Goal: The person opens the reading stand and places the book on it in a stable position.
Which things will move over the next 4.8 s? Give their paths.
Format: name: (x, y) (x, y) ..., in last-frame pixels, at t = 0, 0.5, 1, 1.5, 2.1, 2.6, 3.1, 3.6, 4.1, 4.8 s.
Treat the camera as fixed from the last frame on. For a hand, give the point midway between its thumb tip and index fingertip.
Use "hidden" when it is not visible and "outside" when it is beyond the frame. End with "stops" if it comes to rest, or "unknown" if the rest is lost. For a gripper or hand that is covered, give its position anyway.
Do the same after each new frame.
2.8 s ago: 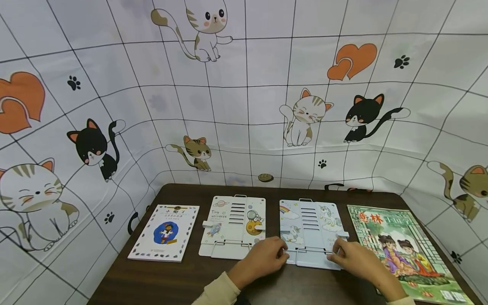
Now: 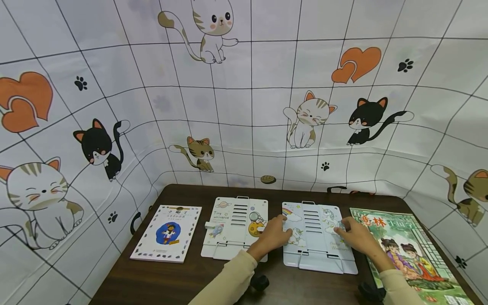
light blue unicorn reading stand: (315, 234) (316, 229) (317, 226) (318, 224) (316, 224) (313, 223) (306, 224) (298, 221) stops
left hand: (286, 223) (285, 217) (283, 211) (286, 210) (284, 204) (283, 195) (284, 191) (285, 187) (289, 187) (278, 212)
right hand: (335, 224) (340, 217) (345, 215) (347, 219) (346, 229) (337, 236) (322, 239) (303, 244) (289, 243) (290, 244)

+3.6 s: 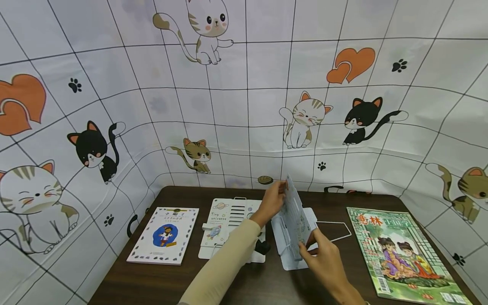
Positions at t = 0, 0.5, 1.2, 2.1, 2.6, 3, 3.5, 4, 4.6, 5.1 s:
light blue unicorn reading stand: (295, 221) (291, 221) (292, 221) (294, 220) (296, 218) (297, 217) (300, 212) (303, 209) (306, 208) (307, 207)
left hand: (282, 187) (286, 187) (275, 212) (293, 230) (293, 230) (290, 226) (276, 212) (274, 200) (275, 193) (275, 193)
right hand: (301, 244) (286, 243) (288, 244) (301, 219) (290, 183) (298, 184) (316, 185) (328, 192) (335, 197) (333, 205)

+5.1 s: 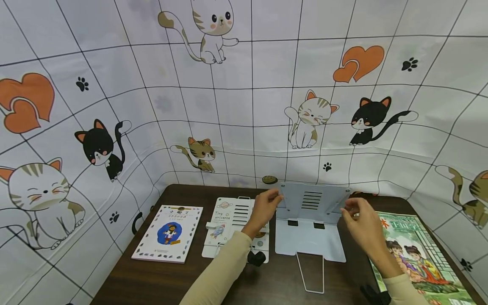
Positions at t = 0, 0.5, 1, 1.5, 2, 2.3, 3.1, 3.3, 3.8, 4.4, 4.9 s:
light blue unicorn reading stand: (311, 208) (311, 209) (311, 210) (311, 209) (311, 209) (311, 210) (311, 210) (311, 210) (311, 213) (312, 218) (312, 220)
left hand: (279, 193) (280, 194) (279, 195) (280, 194) (280, 195) (279, 195) (280, 196) (279, 196) (280, 201) (280, 209) (281, 212)
right hand: (338, 206) (312, 281) (315, 292) (318, 290) (317, 274) (317, 264) (317, 242) stops

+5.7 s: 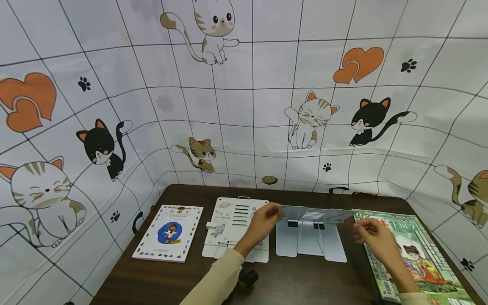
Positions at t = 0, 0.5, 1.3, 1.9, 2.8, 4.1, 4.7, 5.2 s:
left hand: (281, 210) (278, 210) (281, 216) (286, 222) (308, 238) (330, 236) (300, 200) (293, 190)
right hand: (350, 223) (350, 210) (351, 204) (346, 195) (331, 182) (312, 177) (337, 198) (342, 219)

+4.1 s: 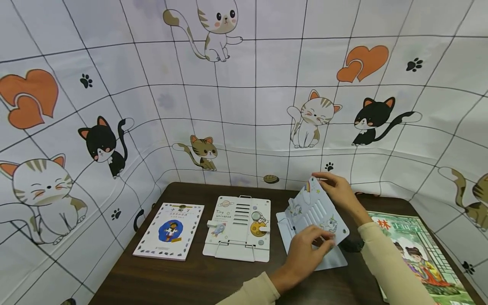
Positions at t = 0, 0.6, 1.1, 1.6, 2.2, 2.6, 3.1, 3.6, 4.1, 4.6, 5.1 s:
left hand: (331, 237) (301, 201) (294, 190) (298, 188) (298, 189) (292, 191) (285, 194) (281, 198) (280, 199) (279, 198) (308, 211)
right hand: (313, 177) (339, 199) (344, 220) (331, 238) (337, 239) (344, 232) (346, 218) (345, 205) (342, 199) (342, 201) (371, 213)

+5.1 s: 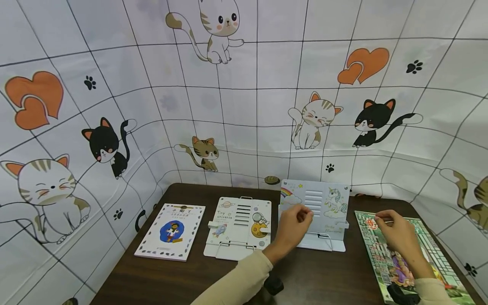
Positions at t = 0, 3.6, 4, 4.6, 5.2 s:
green illustrated magazine: (412, 257) (397, 237) (385, 225) (353, 200) (334, 180)
left hand: (309, 212) (347, 241) (341, 212) (311, 194) (290, 180)

